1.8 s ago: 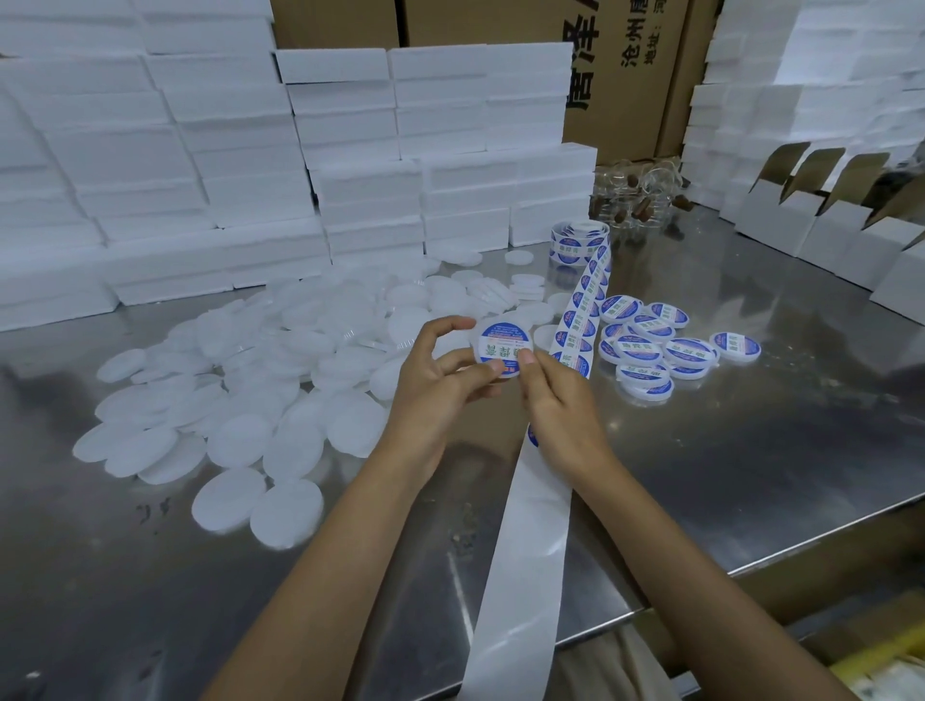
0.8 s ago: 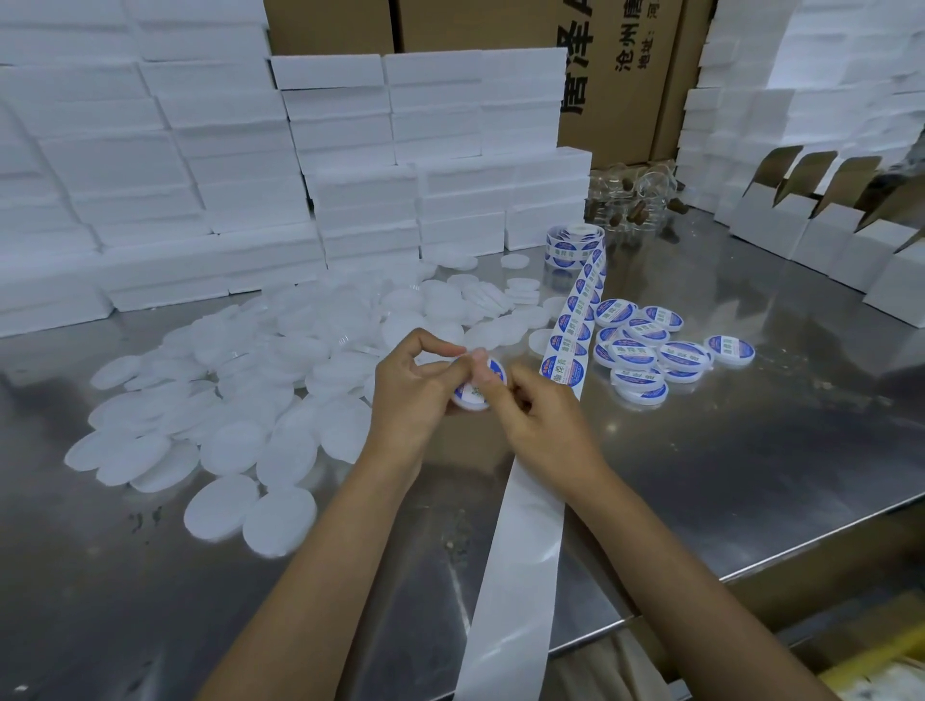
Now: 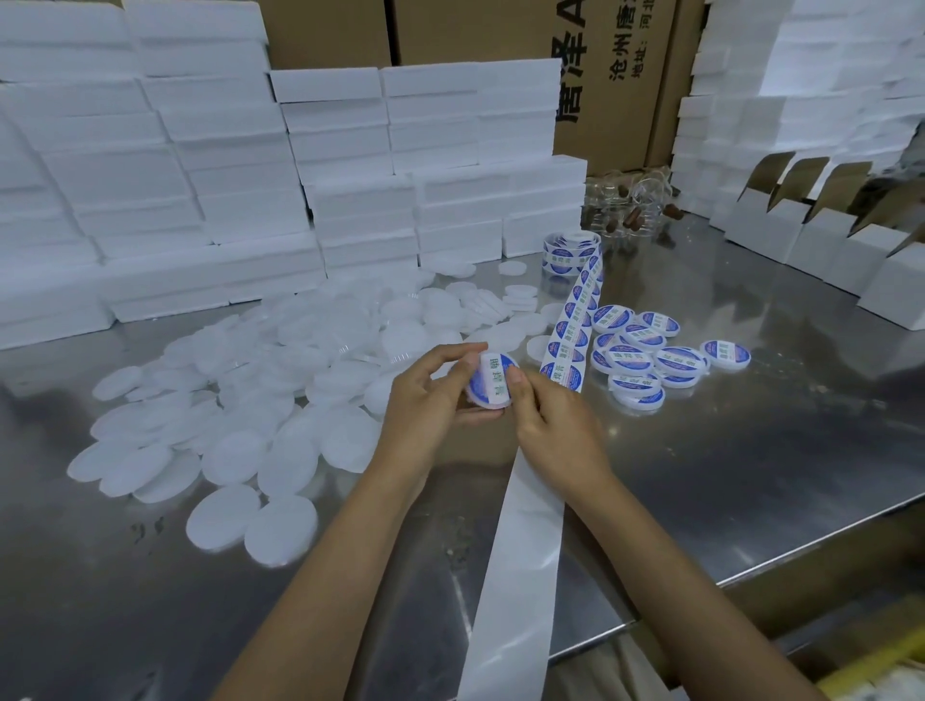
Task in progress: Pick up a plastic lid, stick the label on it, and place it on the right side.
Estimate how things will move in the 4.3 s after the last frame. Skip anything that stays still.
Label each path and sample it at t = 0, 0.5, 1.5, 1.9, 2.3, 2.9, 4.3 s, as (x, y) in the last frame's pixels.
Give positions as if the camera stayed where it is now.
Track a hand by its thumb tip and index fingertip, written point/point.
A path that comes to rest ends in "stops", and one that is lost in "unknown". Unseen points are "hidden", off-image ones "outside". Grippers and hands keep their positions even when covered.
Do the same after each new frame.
round white plastic lid: (491, 380) (552, 374) (662, 363) stops
round white plastic lid: (538, 347) (538, 347) (528, 348) (480, 370) (459, 381) (448, 373) (451, 375)
long backing strip of blue labels: (535, 474) (535, 474) (535, 474) (535, 474) (540, 457) (460, 456) (533, 468)
round blue and white label: hidden (547, 446) (547, 446) (547, 446) (547, 446) (469, 448) (461, 369)
left hand: (477, 359)/(485, 343) (466, 372)/(480, 363) (457, 384)/(475, 370) (486, 369)/(472, 350) (460, 382)/(473, 350) (460, 378)/(466, 348) (445, 354)/(464, 342)
right hand: (515, 370)/(516, 411) (677, 347)/(655, 380) (519, 345)/(517, 352) (500, 351)/(490, 353) (532, 415)/(525, 409) (469, 443)/(476, 424) (453, 378)/(464, 363)

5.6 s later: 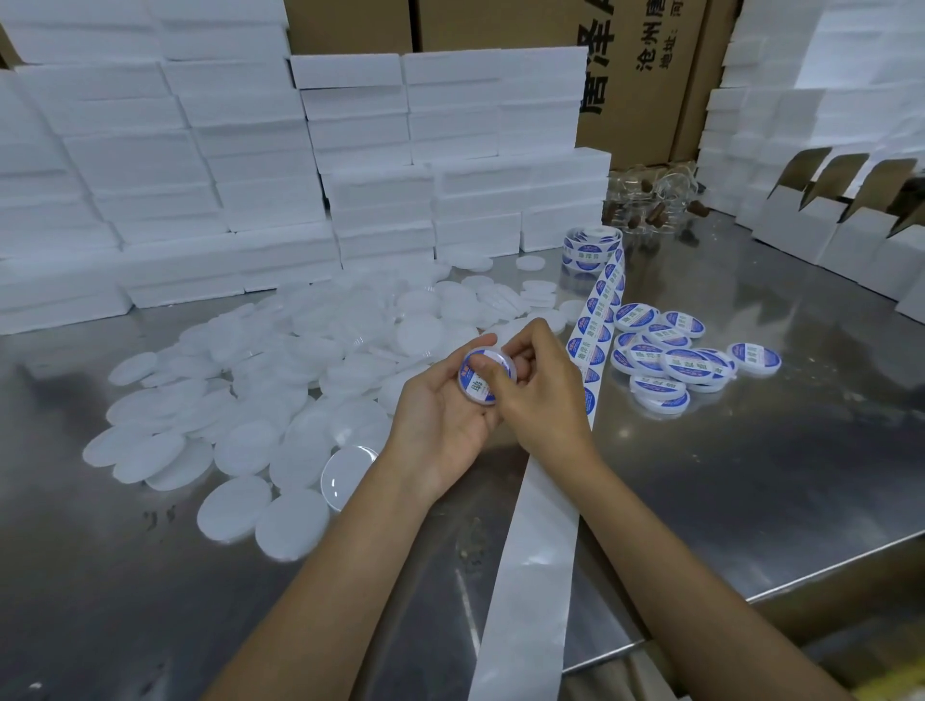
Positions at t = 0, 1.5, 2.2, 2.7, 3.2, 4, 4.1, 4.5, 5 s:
round white plastic lid: (487, 376) (488, 361) (496, 371) (474, 373) (494, 361) (677, 343) (667, 345) stops
round blue and white label: (487, 376) (488, 358) (497, 371) (474, 373) (494, 361) (677, 343) (667, 343) stops
left hand: (481, 356)/(501, 340) (478, 362)/(482, 369) (496, 372)/(492, 337) (462, 341)/(466, 351) (488, 371)/(488, 334) (487, 377)/(492, 349) (487, 380)/(492, 353) (483, 382)/(499, 365) (494, 366)/(512, 357)
right hand: (474, 356)/(508, 363) (488, 356)/(501, 336) (517, 353)/(494, 334) (474, 374)/(482, 338) (517, 352)/(504, 335) (668, 358)/(704, 338) (664, 353)/(704, 331) (590, 312)/(584, 301) (564, 312)/(569, 304)

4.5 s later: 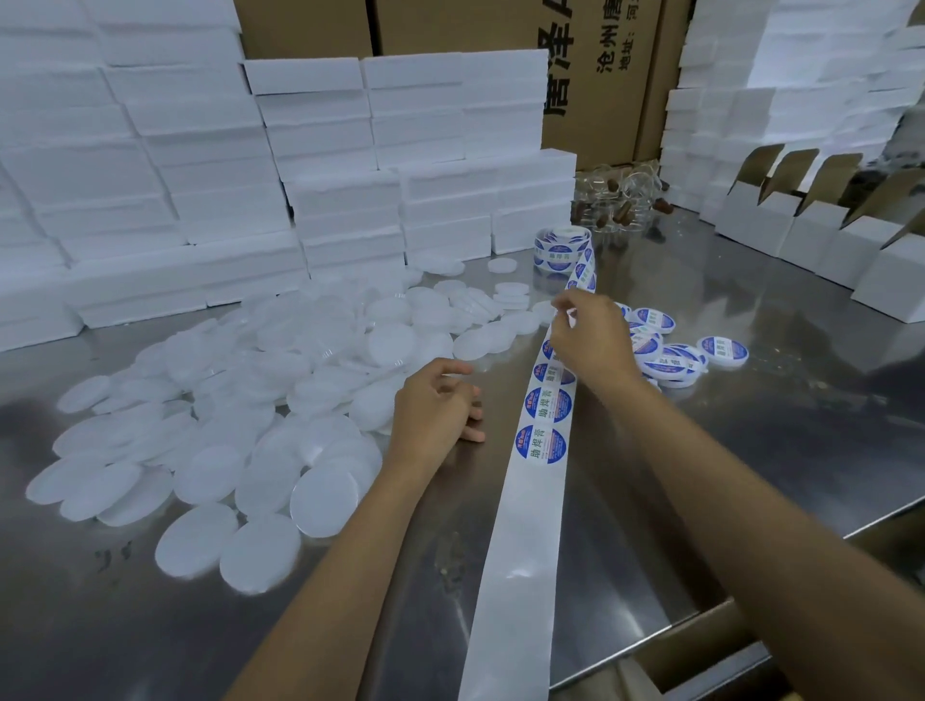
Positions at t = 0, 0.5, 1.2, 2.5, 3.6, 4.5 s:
round white plastic lid: (542, 311) (536, 305) (462, 364) (436, 382) (427, 375) (441, 365)
long backing strip of blue labels: (539, 457) (539, 457) (539, 457) (449, 475) (521, 462) (521, 462)
round blue and white label: (541, 444) (541, 444) (541, 444) (463, 452) (464, 340) (445, 361)
left hand: (458, 390)/(474, 371) (469, 372)/(487, 362) (467, 375)/(466, 340) (432, 403)/(448, 352) (428, 383)/(441, 346) (430, 340)/(453, 336)
right hand: (562, 314)/(556, 302) (538, 313)/(542, 305) (468, 381)/(464, 325) (463, 440)/(467, 426) (458, 348)/(474, 325) (442, 370)/(453, 340)

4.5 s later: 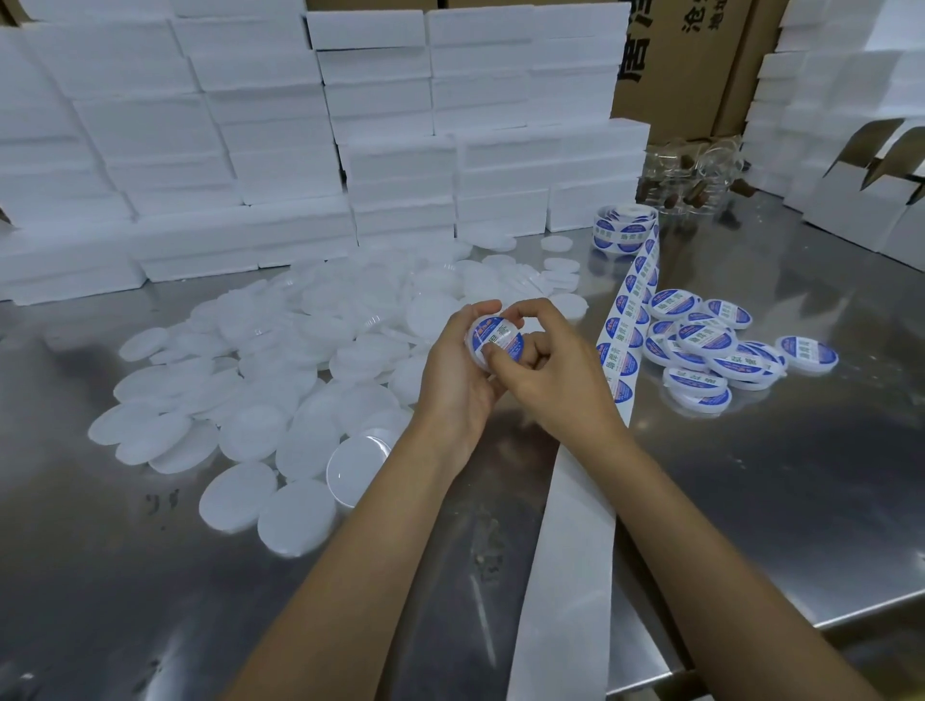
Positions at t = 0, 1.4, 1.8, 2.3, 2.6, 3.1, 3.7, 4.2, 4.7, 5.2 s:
round white plastic lid: (494, 343) (496, 332) (500, 330) (502, 329) (514, 338) (493, 339) (691, 314) (679, 301) stops
round white plastic lid: (567, 306) (567, 306) (567, 306) (567, 306) (567, 306) (567, 306) (567, 306) (567, 305) (571, 302) (487, 347)
round blue and white label: (496, 340) (497, 329) (500, 330) (502, 329) (514, 338) (493, 339) (691, 312) (679, 300) stops
left hand: (481, 316)/(505, 314) (485, 322)/(501, 303) (482, 311)/(501, 294) (484, 312)/(502, 293) (505, 342)/(498, 302) (490, 315)/(478, 313) (479, 330)/(495, 315) (492, 361)/(507, 343) (495, 359)/(514, 342) (492, 353)/(496, 316)
right hand: (490, 349)/(505, 318) (491, 327)/(533, 366) (529, 322)/(538, 349) (513, 320)/(541, 361) (542, 316)/(551, 345) (498, 322)/(546, 376) (682, 324)/(645, 324) (579, 324)/(573, 308) (558, 302)/(582, 289) (506, 361)/(513, 332)

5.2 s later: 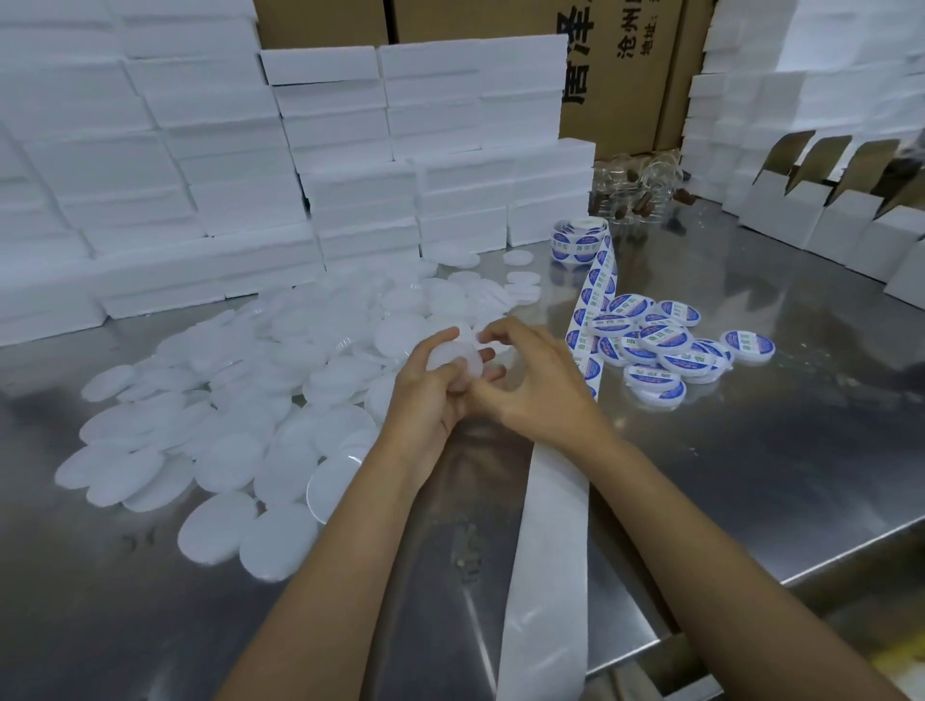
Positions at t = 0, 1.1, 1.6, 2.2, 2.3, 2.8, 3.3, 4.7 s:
long backing strip of blue labels: (559, 457) (490, 442) (496, 436) (509, 448) stops
round blue and white label: hidden (494, 422) (515, 351) (468, 368) (468, 369) (461, 367) stops
left hand: (460, 366)/(462, 331) (463, 372)/(467, 336) (457, 367)/(471, 349) (413, 331)/(471, 344) (416, 329)/(472, 344) (424, 328)/(471, 341) (426, 326)/(477, 337) (459, 339)/(475, 331)
right hand: (474, 373)/(479, 345) (491, 423)/(489, 402) (514, 355)/(520, 342) (460, 378)/(470, 355) (458, 377)/(470, 356) (455, 375)/(475, 332) (462, 357)/(494, 372) (483, 357)/(495, 373)

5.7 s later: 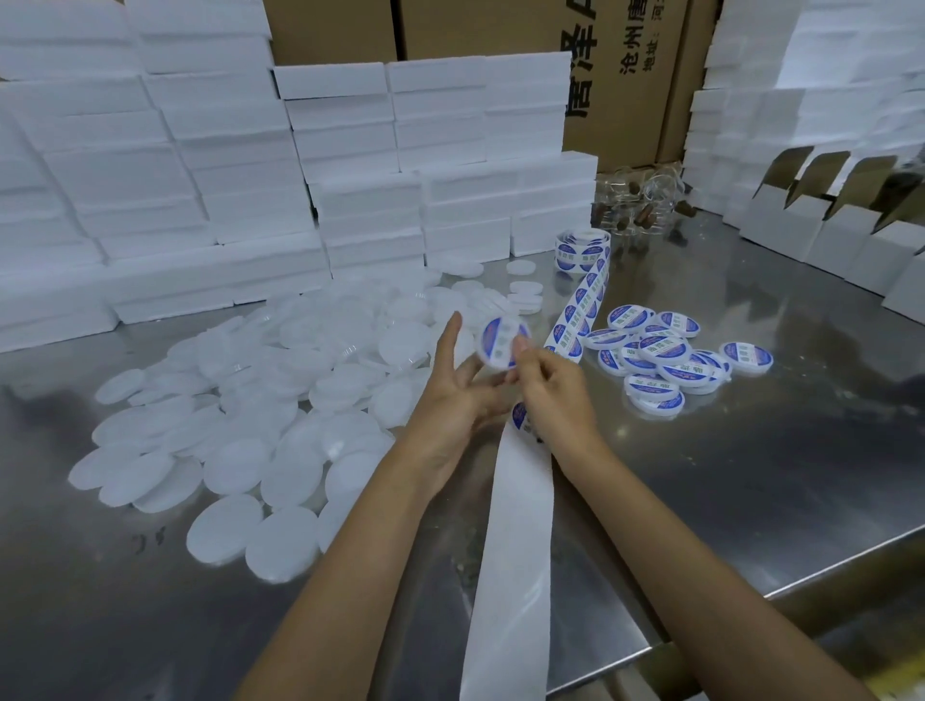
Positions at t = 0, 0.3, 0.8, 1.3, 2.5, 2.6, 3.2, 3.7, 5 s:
round white plastic lid: (503, 343) (638, 318) (621, 342) (604, 367) stops
round white plastic lid: (494, 339) (494, 339) (494, 339) (491, 341) (474, 372) (479, 376) (447, 373) (449, 367) (480, 373)
long backing strip of blue labels: (525, 447) (525, 447) (590, 440) (542, 441) (542, 441) (524, 447) (476, 438) (482, 438) (546, 458)
round blue and white label: (503, 343) (638, 316) (621, 341) (604, 365) stops
round blue and white label: (525, 418) (525, 418) (525, 418) (525, 418) (525, 418) (525, 418) (475, 428) (474, 426) (482, 366)
left hand: (519, 392)/(474, 313) (488, 386)/(465, 330) (468, 387)/(470, 355) (470, 381)/(477, 355) (488, 388)/(490, 348) (507, 401)/(498, 355) (473, 394)/(462, 350) (458, 373)/(460, 345) (476, 356)/(491, 345)
right hand: (520, 337)/(508, 381) (637, 332)/(596, 337) (604, 338)/(592, 337) (513, 358)/(496, 339) (526, 380)/(507, 360) (517, 379)/(498, 359) (488, 424)/(486, 398) (482, 425)/(479, 409) (491, 368)/(491, 351)

